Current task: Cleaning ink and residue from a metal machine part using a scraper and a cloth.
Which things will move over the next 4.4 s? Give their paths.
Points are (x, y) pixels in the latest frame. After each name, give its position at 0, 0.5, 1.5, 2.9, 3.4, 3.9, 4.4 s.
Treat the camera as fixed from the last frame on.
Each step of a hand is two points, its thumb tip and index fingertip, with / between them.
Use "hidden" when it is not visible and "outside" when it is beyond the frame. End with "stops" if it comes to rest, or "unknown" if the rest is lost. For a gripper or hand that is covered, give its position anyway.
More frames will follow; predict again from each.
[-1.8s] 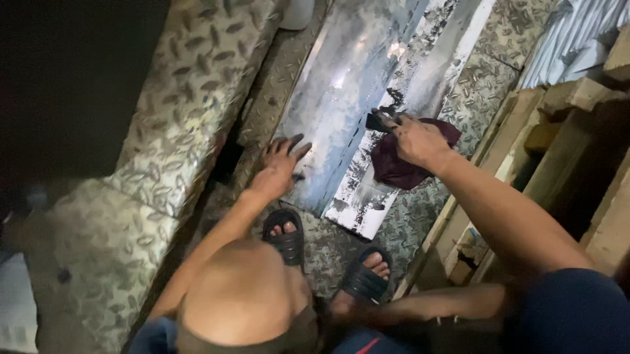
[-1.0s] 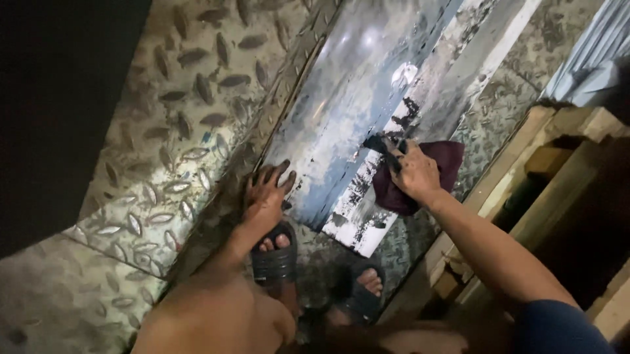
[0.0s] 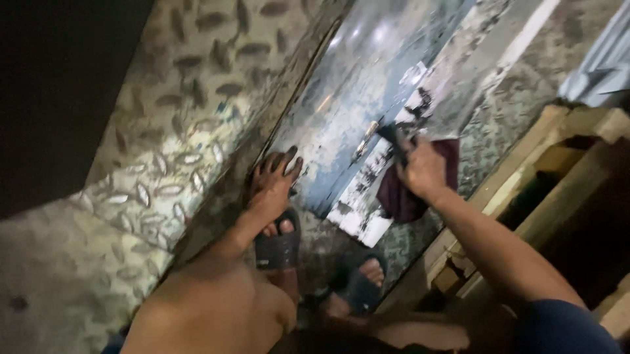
black brush-like scraper: (398, 144) (356, 193) (339, 164) (437, 161) (390, 17) (427, 104) (410, 124)
maroon cloth: (413, 185) (413, 185) (413, 185) (427, 187) outside outside outside
left hand: (292, 192)/(301, 161) (287, 188)/(301, 156) (268, 170)/(273, 149) (268, 174)/(279, 150) (273, 174)/(282, 157) (279, 173)/(283, 146) (273, 189)/(283, 151)
right hand: (394, 167)/(399, 146) (361, 206)/(353, 192) (340, 173)/(354, 154) (438, 187)/(446, 173) outside (417, 117)/(408, 84) (404, 144)/(410, 129)

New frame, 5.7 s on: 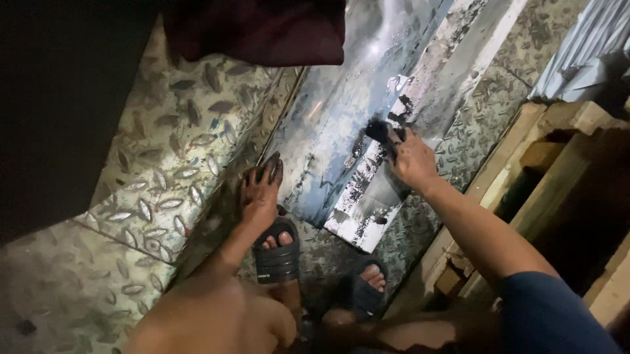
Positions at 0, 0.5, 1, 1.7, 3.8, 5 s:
black brush-like scraper: (392, 137) (364, 186) (397, 122) (377, 157) (328, 174) (385, 149)
right hand: (383, 162)/(387, 141) (368, 193)/(361, 184) (391, 136)/(397, 122) (377, 173)/(382, 154) (328, 185)/(325, 175) (385, 173)/(381, 145)

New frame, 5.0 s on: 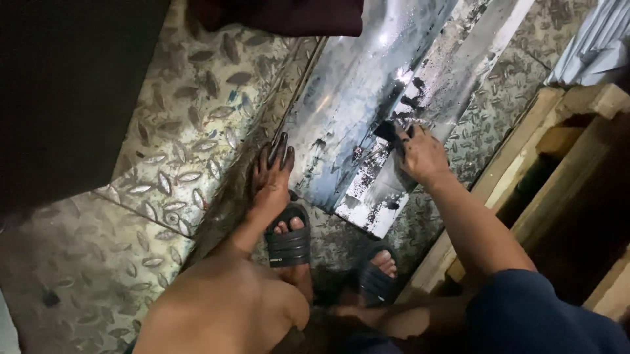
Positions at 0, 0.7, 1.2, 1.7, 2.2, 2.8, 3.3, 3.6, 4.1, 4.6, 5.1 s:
black brush-like scraper: (399, 136) (339, 161) (331, 176) (407, 111) (383, 130) (437, 64) (412, 108) (403, 130) (427, 117) (450, 86) (460, 73)
left hand: (284, 184)/(293, 146) (293, 185)/(298, 146) (286, 171)/(296, 143) (286, 189)/(296, 144) (340, 142)/(339, 92) outside (378, 25)/outside (391, 61)/(392, 33) (393, 65)/outside (395, 71)/outside (393, 75)/(414, 4)
right hand: (398, 160)/(395, 132) (349, 168)/(344, 156) (330, 188)/(327, 175) (409, 124)/(414, 111) (393, 126)/(395, 116) (416, 77)/(424, 47) (413, 112)/(408, 105) (406, 143)/(409, 145) (421, 115)/(431, 106) (437, 90)/(439, 77) (444, 85)/(450, 68)

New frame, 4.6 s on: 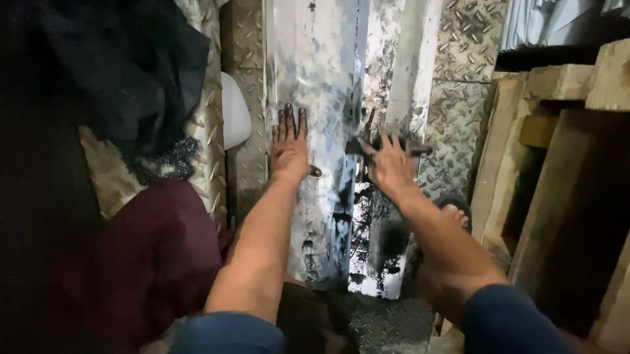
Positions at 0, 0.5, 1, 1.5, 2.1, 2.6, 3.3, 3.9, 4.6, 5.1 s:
black brush-like scraper: (379, 148) (382, 132) (378, 101) (383, 92) (380, 109) (378, 118) (379, 133) (380, 150) (384, 25) (357, 52)
left hand: (316, 174)/(299, 110) (319, 174)/(299, 113) (325, 178)/(298, 116) (331, 179)/(299, 119) (328, 179)/(297, 120) (331, 179)/(297, 119) (332, 177)/(299, 119) (331, 178)/(299, 116) (332, 176)/(296, 120) (332, 182)/(299, 126)
right hand: (368, 159)/(365, 144) (372, 151)/(371, 131) (370, 118)/(366, 96) (370, 117)/(378, 81) (368, 126)/(369, 100) (365, 131)/(378, 100) (372, 151)/(365, 130) (375, 172)/(365, 150) (372, 40)/(364, 19) (340, 54)/(348, 42)

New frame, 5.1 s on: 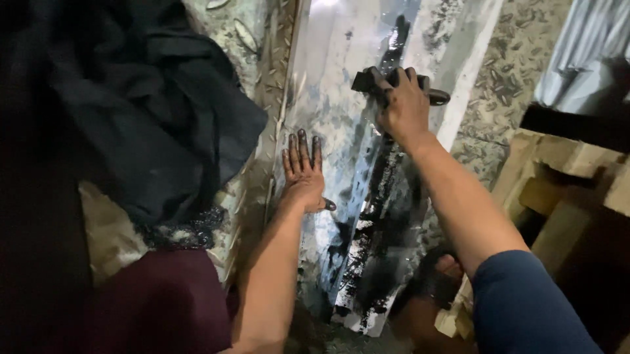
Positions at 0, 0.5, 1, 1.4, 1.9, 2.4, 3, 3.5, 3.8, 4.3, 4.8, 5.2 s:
black brush-like scraper: (393, 85) (388, 26) (386, 33) (382, 37) (433, 16) (440, 45) (423, 65) (423, 72) (426, 78) (416, 92) (399, 130) (412, 123)
right hand: (376, 82)/(385, 71) (379, 39)/(372, 2) (374, 37)/(367, 2) (373, 41)/(367, 5) (420, 27)/outside (431, 55)/(429, 16) (411, 63)/(412, 43) (410, 87)/(416, 58) (412, 95)/(412, 68) (412, 111)/(402, 93) (389, 147)/(384, 123) (399, 141)/(395, 124)

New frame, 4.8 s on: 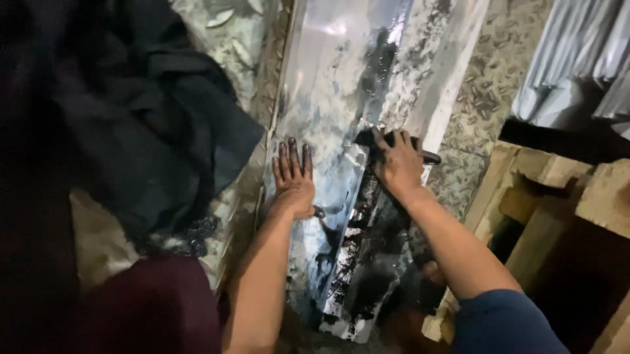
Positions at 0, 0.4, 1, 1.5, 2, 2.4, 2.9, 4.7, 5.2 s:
black brush-like scraper: (390, 143) (403, 137) (400, 147) (401, 151) (403, 152) (402, 151) (387, 177) (383, 200) (408, 115)
left hand: (309, 212)/(305, 149) (309, 207)/(306, 145) (313, 210)/(309, 146) (323, 204)/(310, 138) (317, 197)/(311, 133) (324, 197)/(312, 132) (321, 200)/(316, 132) (318, 198)/(314, 131) (306, 198)/(307, 134)
right hand: (379, 158)/(375, 135) (390, 153)/(386, 137) (391, 171)/(380, 153) (385, 166)/(380, 155) (388, 168)/(383, 143) (389, 172)/(388, 146) (381, 190)/(376, 162) (371, 215)/(362, 194) (397, 133)/(394, 111)

